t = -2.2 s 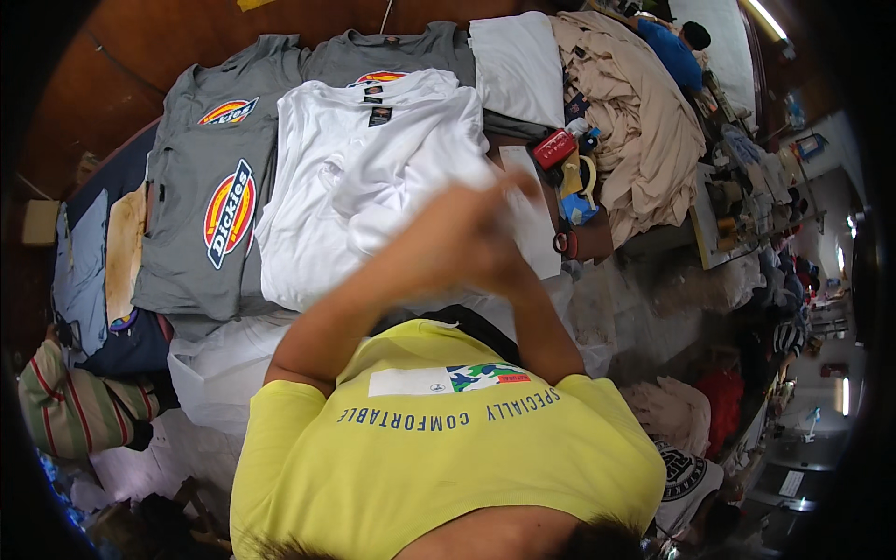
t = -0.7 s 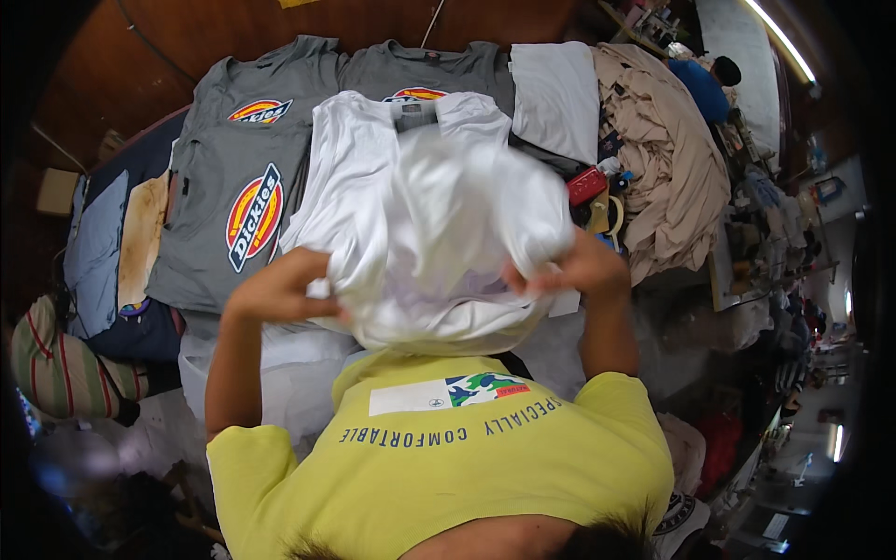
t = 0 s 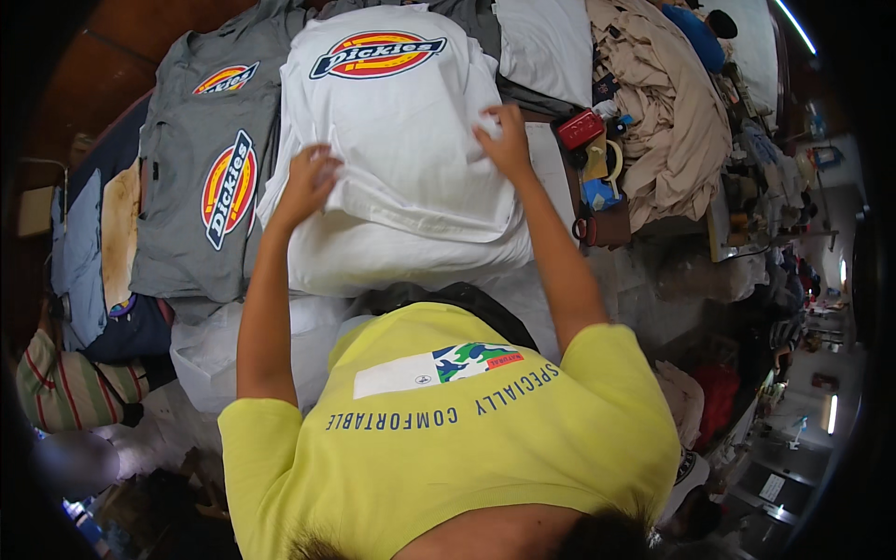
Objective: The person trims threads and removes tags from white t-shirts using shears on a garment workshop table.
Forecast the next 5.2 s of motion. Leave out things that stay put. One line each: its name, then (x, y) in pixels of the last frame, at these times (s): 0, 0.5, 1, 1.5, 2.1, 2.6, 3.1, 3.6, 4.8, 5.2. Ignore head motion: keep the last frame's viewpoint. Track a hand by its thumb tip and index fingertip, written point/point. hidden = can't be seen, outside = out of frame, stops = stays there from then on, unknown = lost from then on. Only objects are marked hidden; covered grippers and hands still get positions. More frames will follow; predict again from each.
white sleeveless Dickies shirt: (399, 126) (396, 125) (356, 73) (384, 160) (395, 22) (396, 143) (390, 159) (389, 160) (400, 159) (401, 160)
left hand: (330, 179)/(335, 162) (256, 150)/(261, 143) (170, 159)/(162, 151) (175, 292)/(159, 266) (113, 116)/(108, 114) (276, 252)/(265, 253) (262, 266)/(254, 250) (365, 273)/(337, 237) (261, 244)/(259, 244) (258, 245)/(258, 243)
right hand: (474, 131)/(480, 116) (544, 155)/(539, 145) (576, 160)/(578, 131) (681, 187)/(681, 178) (706, 40)/(692, 22) (536, 220)/(546, 207) (536, 228)/(543, 207) (440, 267)/(433, 238) (543, 231)/(547, 230) (543, 230)/(547, 227)

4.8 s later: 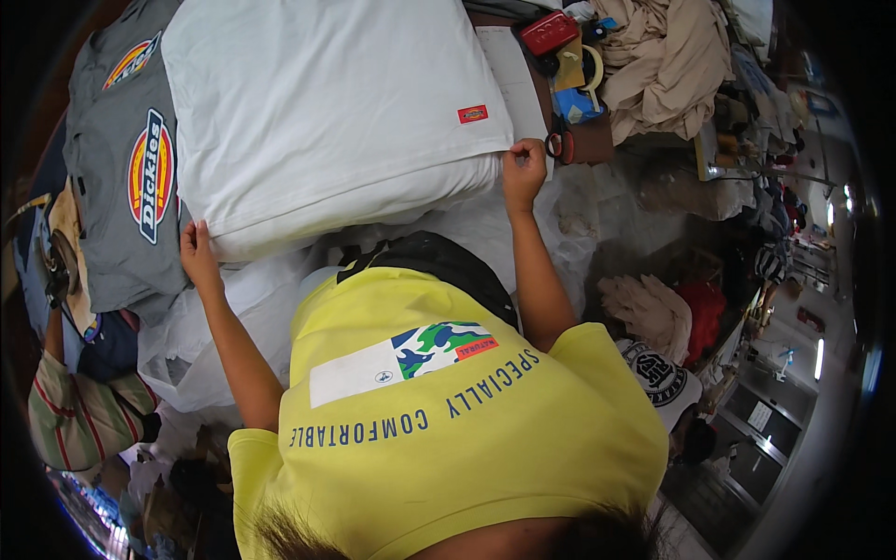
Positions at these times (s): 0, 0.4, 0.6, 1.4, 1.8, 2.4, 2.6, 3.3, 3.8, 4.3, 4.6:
white sleeveless Dickies shirt: (329, 91) (330, 92) (328, 88) (352, 154) (344, 152) (329, 155) (328, 159) (350, 185) (346, 179) (357, 238) (361, 318)
left hand: (199, 220)/(199, 219) (197, 221)/(198, 218) (188, 194)/(184, 190) (286, 306)/(285, 302) (215, 222)/(202, 211) (206, 226)/(205, 215) (211, 234)/(210, 219) (226, 272)/(216, 268) (240, 162)/(255, 154) (140, 326)/(161, 274) (224, 331)/(238, 296)
right hand: (509, 150)/(515, 149) (510, 149)/(515, 146) (512, 118)/(521, 102) (480, 255)/(485, 244) (515, 166)/(513, 171) (446, 126)/(446, 110) (439, 157)/(439, 138) (497, 189)/(501, 185) (431, 79)/(397, 94) (608, 190)/(570, 167) (668, 244)/(635, 221)

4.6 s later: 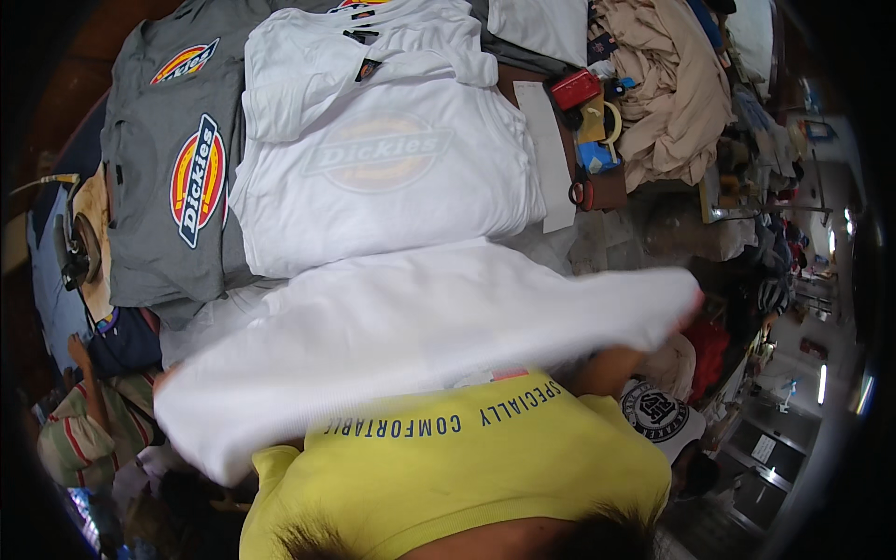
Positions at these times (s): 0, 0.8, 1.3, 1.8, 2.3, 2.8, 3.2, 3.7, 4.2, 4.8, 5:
white sleeveless Dickies shirt: (413, 336) (392, 200) (381, 201) (386, 205) (392, 206) (393, 201) (391, 197) (389, 188) (395, 182) (442, 181) (445, 180)
left hand: (270, 335)/(286, 304) (258, 233)/(256, 225) (262, 274)/(262, 279) (256, 281)/(253, 280) (279, 216)/(277, 201) (305, 123)/(302, 109) (304, 96)/(296, 88) (300, 86)/(272, 92) (359, 76)/(349, 66) (454, 50)/(471, 69) (436, 44)/(462, 65)
right hand: (673, 283)/(648, 264) (531, 189)/(522, 189) (487, 261)/(490, 248) (512, 254)/(515, 244) (521, 165)/(521, 154) (492, 99)/(497, 80) (458, 102)/(477, 101) (469, 74)/(481, 79) (484, 96)/(500, 79) (509, 250)/(516, 244) (517, 258)/(523, 266)

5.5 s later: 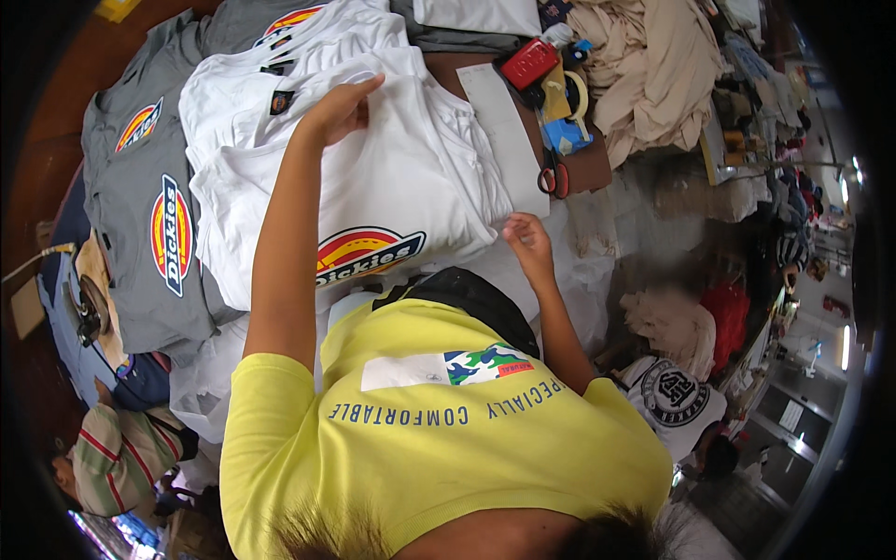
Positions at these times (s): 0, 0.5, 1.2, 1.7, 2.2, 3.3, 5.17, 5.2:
white sleeveless Dickies shirt: (375, 189) (341, 213) (329, 209) (316, 216) (314, 220) (314, 241) (334, 221) (337, 227)
left hand: (377, 77)/(383, 92) (225, 156)/(211, 153) (223, 151)/(210, 145) (190, 184)/(179, 170) (272, 300)/(268, 302) (336, 326)/(332, 310) (215, 199)/(215, 185) (218, 220)/(220, 204)
right hand: (505, 229)/(507, 226) (373, 96)/(374, 75) (369, 119)/(371, 100) (384, 53)/(383, 56) (211, 168)/(206, 151) (310, 118)/(304, 110) (414, 114)/(414, 107) (425, 131)/(422, 126)

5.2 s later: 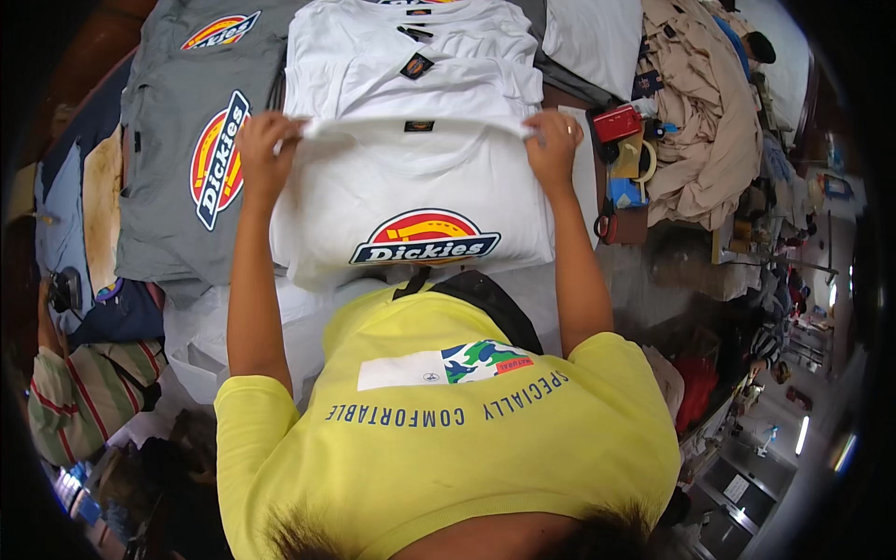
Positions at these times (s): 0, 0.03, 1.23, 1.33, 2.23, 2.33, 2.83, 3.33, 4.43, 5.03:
white sleeveless Dickies shirt: (417, 203) (418, 210) (433, 197) (438, 195) (448, 196) (452, 201) (427, 212) (427, 207) (435, 197) (438, 200)
left hand: (298, 137)/(306, 122) (293, 160)/(305, 144) (324, 70)/(327, 56) (390, 68)/(398, 52) (508, 81)/(518, 77) (502, 80)/(517, 77) (389, 131)/(408, 127) (415, 138)/(407, 103) (418, 170)/(419, 169) (428, 161)/(427, 163)
right hand: (521, 132)/(523, 126) (527, 151)/(526, 145) (552, 93)/(558, 87) (563, 133)/(568, 133) (530, 268)/(535, 267) (535, 268)/(544, 264) (524, 276)/(529, 270) (525, 276)/(528, 269) (640, 182)/(631, 181) (625, 197)/(622, 196)

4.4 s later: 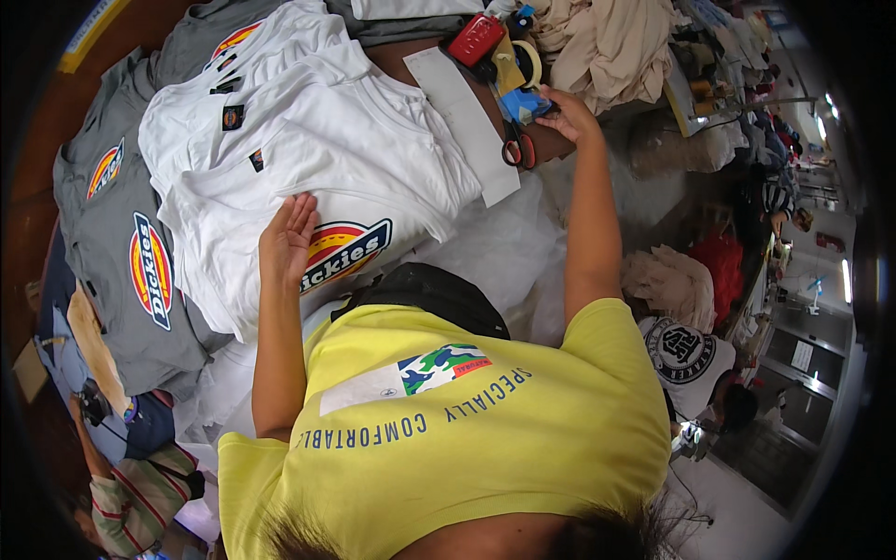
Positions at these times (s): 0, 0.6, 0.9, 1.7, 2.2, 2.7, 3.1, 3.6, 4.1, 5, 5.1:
white sleeveless Dickies shirt: (329, 210) (331, 212) (323, 217) (306, 221) (293, 233) (254, 278) (294, 329) (323, 398) (281, 205) (176, 272) (187, 282)
left hand: (287, 200)/(295, 196) (294, 187)/(296, 188) (291, 184)/(295, 182) (265, 191)/(281, 174) (266, 200)/(282, 182) (241, 312)/(257, 255) (254, 526)/(246, 428) (138, 530)/(115, 479) (208, 309)/(210, 301) (45, 371)/(34, 338) (49, 360)/(30, 321)
right hand: (542, 85)/(534, 89) (537, 109)/(535, 109) (540, 109)/(543, 111) (336, 177)/(320, 127) (286, 184)/(291, 136) (302, 122)/(275, 113) (256, 342)/(234, 343) (569, 289)/(477, 259) (422, 145)/(402, 172) outside outside

